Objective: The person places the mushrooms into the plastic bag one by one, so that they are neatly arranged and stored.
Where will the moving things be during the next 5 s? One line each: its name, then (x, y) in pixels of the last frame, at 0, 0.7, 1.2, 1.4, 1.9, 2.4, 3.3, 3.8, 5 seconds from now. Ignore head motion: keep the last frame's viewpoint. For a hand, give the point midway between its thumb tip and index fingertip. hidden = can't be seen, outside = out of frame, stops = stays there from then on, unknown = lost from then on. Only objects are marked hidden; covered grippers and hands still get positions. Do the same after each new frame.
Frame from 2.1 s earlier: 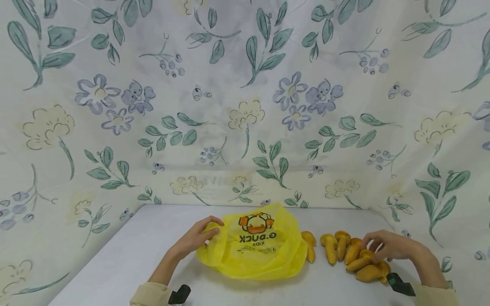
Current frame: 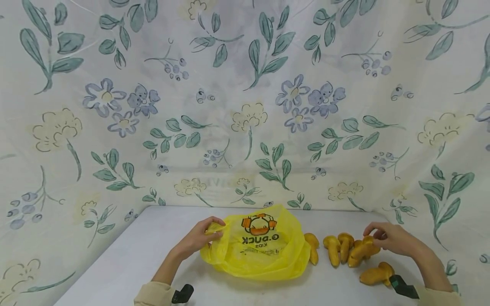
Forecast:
yellow-brown mushroom: (365, 249) (365, 245) (363, 244) (358, 244) (350, 244) (342, 246) (333, 247) (322, 243) (296, 235)
right hand: (354, 237) (354, 234) (350, 233) (346, 233) (338, 234) (331, 236) (321, 237) (310, 232) (284, 223)

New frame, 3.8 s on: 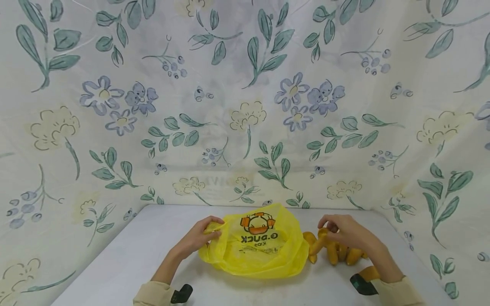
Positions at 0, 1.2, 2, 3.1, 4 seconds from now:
yellow-brown mushroom: (321, 242) (294, 233) (274, 245) (253, 244) (240, 248)
right hand: (309, 231) (282, 222) (261, 233) (241, 232) (229, 233)

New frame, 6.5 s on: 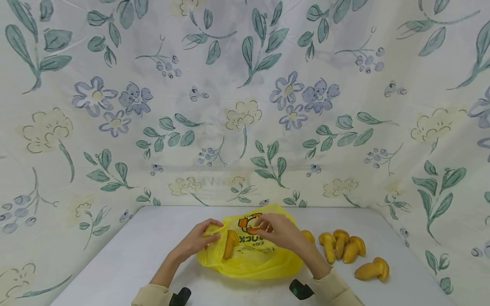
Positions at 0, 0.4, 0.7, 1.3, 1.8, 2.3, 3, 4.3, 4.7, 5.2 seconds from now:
right hand: (244, 229) (254, 229) (266, 228) (279, 228) (287, 227) (292, 225) (300, 220) (321, 218) (333, 223) (336, 226)

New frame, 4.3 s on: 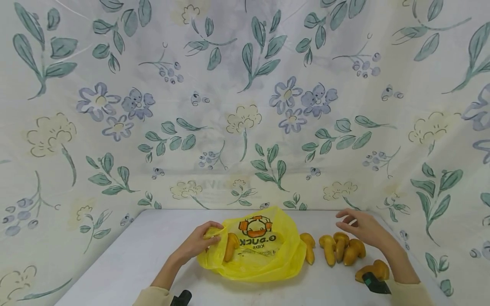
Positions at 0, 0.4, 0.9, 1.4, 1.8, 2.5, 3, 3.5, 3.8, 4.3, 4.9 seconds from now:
right hand: (321, 221) (333, 225) (336, 228) (340, 233) (342, 236) (341, 240) (342, 241) (344, 242) (343, 243) (345, 244) (346, 238)

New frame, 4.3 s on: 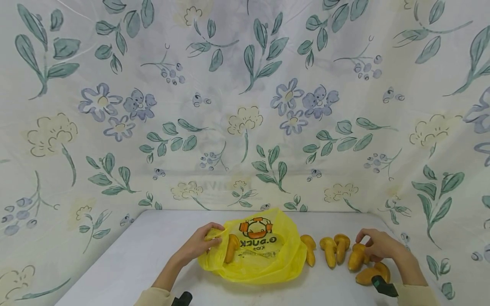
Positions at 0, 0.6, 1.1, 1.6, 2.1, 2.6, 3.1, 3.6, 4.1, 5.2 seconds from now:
yellow-brown mushroom: (358, 257) (359, 251) (358, 248) (354, 246) (353, 246) (351, 247) (351, 248) (349, 246) (344, 246) (335, 245)
right hand: (346, 246) (347, 240) (345, 237) (341, 235) (338, 236) (337, 236) (336, 237) (335, 235) (331, 235) (320, 234)

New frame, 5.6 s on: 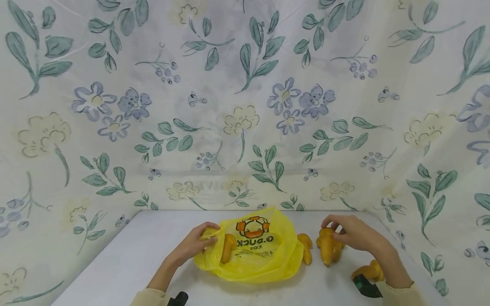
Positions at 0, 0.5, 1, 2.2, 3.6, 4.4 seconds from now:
yellow-brown mushroom: (327, 243) (308, 239) (290, 237) (264, 241) (244, 249) (243, 250)
right hand: (312, 231) (295, 227) (276, 226) (252, 229) (233, 237) (234, 236)

